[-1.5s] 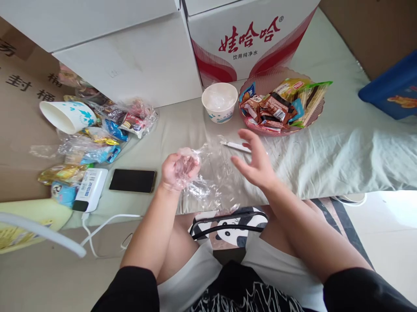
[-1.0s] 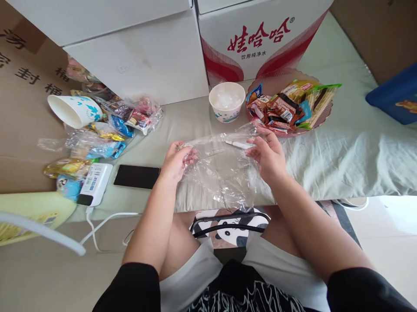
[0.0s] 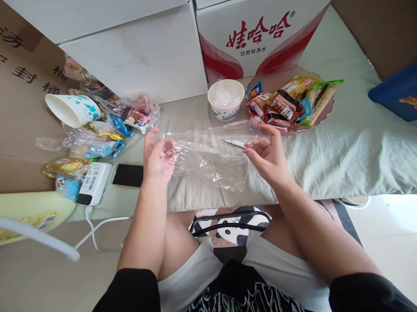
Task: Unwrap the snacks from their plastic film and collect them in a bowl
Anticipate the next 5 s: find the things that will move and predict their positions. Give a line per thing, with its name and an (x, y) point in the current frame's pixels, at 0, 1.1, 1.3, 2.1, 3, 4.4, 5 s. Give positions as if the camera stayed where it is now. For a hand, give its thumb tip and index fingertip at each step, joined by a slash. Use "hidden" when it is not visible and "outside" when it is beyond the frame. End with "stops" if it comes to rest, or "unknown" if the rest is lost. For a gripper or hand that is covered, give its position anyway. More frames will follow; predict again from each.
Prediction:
clear plastic film: (210, 158) (213, 168) (227, 175) (222, 168) (219, 176) (218, 163) (226, 140)
left hand: (168, 137)/(160, 130) (172, 147)/(166, 156) (174, 143)/(166, 154) (190, 138)/(196, 130) (203, 156)/(201, 159) (197, 150)/(197, 157) (209, 148)/(200, 143)
right hand: (245, 148)/(255, 128) (257, 149)/(259, 156) (275, 148)/(260, 157) (225, 155)/(231, 156) (237, 157)/(237, 163) (244, 145)/(240, 155) (235, 153)/(240, 154)

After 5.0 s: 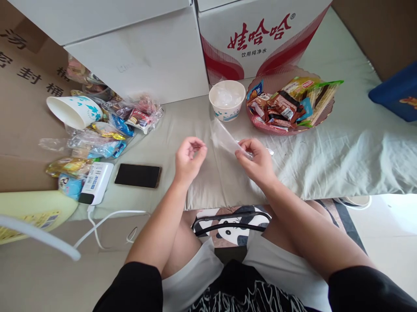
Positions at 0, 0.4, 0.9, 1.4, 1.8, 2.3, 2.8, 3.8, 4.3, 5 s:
clear plastic film: (227, 140) (184, 137) (222, 76) hidden hidden hidden hidden hidden hidden hidden
clear plastic film: (140, 120) (140, 120) (140, 120) (140, 120) (140, 120) (138, 118) (159, 127) (208, 149) (207, 151) (203, 165)
red and white snack packet: (139, 120) (139, 120) (139, 120) (139, 120) (139, 120) (139, 118) (158, 126) (207, 145) (206, 150) (205, 163)
white pen-style craft knife: (253, 148) (253, 148) (253, 148) (253, 148) (253, 148) (253, 148) (253, 148) (245, 147) (231, 151) (247, 143)
left hand: (210, 147)/(201, 143) (183, 134)/(187, 136) (222, 92)/(218, 89) unknown
right hand: (236, 152)/(242, 154) (232, 146)/(232, 152) (227, 150)/(228, 154) (227, 149)/(228, 152) (224, 155)/(224, 159) (210, 171)/(213, 174) (212, 174)/(213, 176) (239, 149)/(239, 147) (233, 156)/(230, 157) (221, 173)/(218, 156)

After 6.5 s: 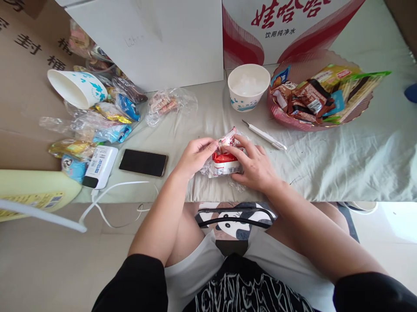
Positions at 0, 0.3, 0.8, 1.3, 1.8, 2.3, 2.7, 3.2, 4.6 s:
clear plastic film: (220, 159) (224, 159) (213, 155) (209, 148) (204, 146) (206, 152) (199, 148) (212, 181) (232, 152)
red and white snack packet: (225, 156) (226, 155) (221, 158) (227, 153) (247, 135) (279, 86) (280, 83) stops
left hand: (222, 142)/(221, 151) (219, 143)/(220, 152) (205, 127)/(205, 142) (197, 126)/(200, 143) (176, 131)/(175, 143) (179, 133)/(176, 144) (182, 133)/(178, 146) (200, 159)/(195, 166) (207, 153)/(206, 142)
right hand: (235, 169)/(222, 147) (231, 168)/(222, 146) (226, 170)/(224, 144) (224, 170)/(230, 146) (243, 149)/(254, 130) (273, 106)/(284, 77) (288, 91)/(294, 79) (222, 164)/(221, 146) (260, 130)/(266, 122)

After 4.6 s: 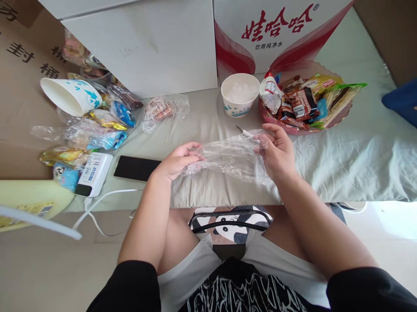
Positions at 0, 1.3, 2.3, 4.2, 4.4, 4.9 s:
clear plastic film: (227, 158) (228, 153) (231, 157) (215, 158) (220, 154) (218, 149)
left hand: (203, 159)/(202, 148) (198, 140)/(192, 140) (207, 161)/(211, 150) (191, 135)/(192, 143) (187, 157)/(199, 140) (164, 133)/(180, 133)
right hand: (253, 136)/(258, 129) (255, 139)/(258, 136) (255, 139)/(258, 139) unknown

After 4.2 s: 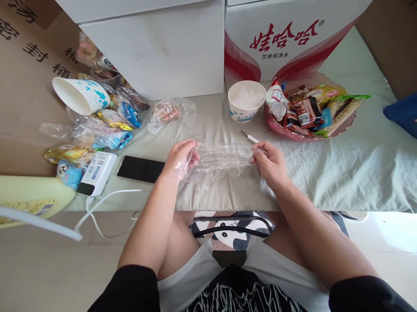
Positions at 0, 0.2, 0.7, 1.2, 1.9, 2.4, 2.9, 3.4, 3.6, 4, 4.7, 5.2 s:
clear plastic film: (220, 161) (226, 158) (225, 153) (221, 157) (224, 159) (220, 166) (242, 175) (243, 171) (235, 175) (230, 183) (228, 161) (233, 160)
left hand: (198, 138)/(198, 146) (195, 159)/(205, 143) (174, 135)/(187, 135) (182, 137)/(174, 133) (186, 137)/(185, 142) (176, 134)/(174, 147) (191, 136)/(188, 146) (193, 139)/(192, 148) (195, 139)/(193, 148) (204, 143)/(199, 153) (201, 137)/(217, 138) (228, 163)/(225, 158)

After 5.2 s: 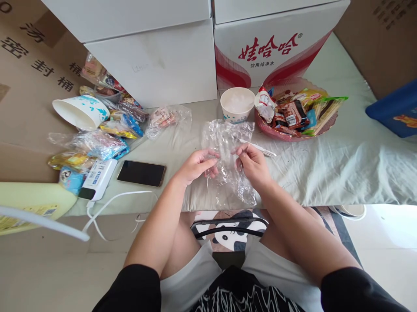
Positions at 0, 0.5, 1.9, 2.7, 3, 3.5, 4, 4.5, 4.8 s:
clear plastic film: (227, 160) (224, 168) (214, 167) (218, 165) (218, 165) (223, 157) (222, 155) (221, 159) (222, 155)
left hand: (221, 163)/(219, 159) (213, 149)/(208, 148) (210, 148)/(204, 148) (205, 151)/(207, 149) (206, 150)/(206, 146) (215, 156)/(210, 143) (215, 156)/(214, 153) (201, 146)/(206, 156) (207, 156)/(206, 148)
right hand: (234, 149)/(238, 152) (232, 154)/(238, 155) (231, 153)/(232, 146) (237, 149)/(234, 142) (226, 157)/(234, 143) (235, 150)/(242, 138) (227, 155)/(233, 155) (245, 143)/(239, 159) (232, 154)/(238, 146)

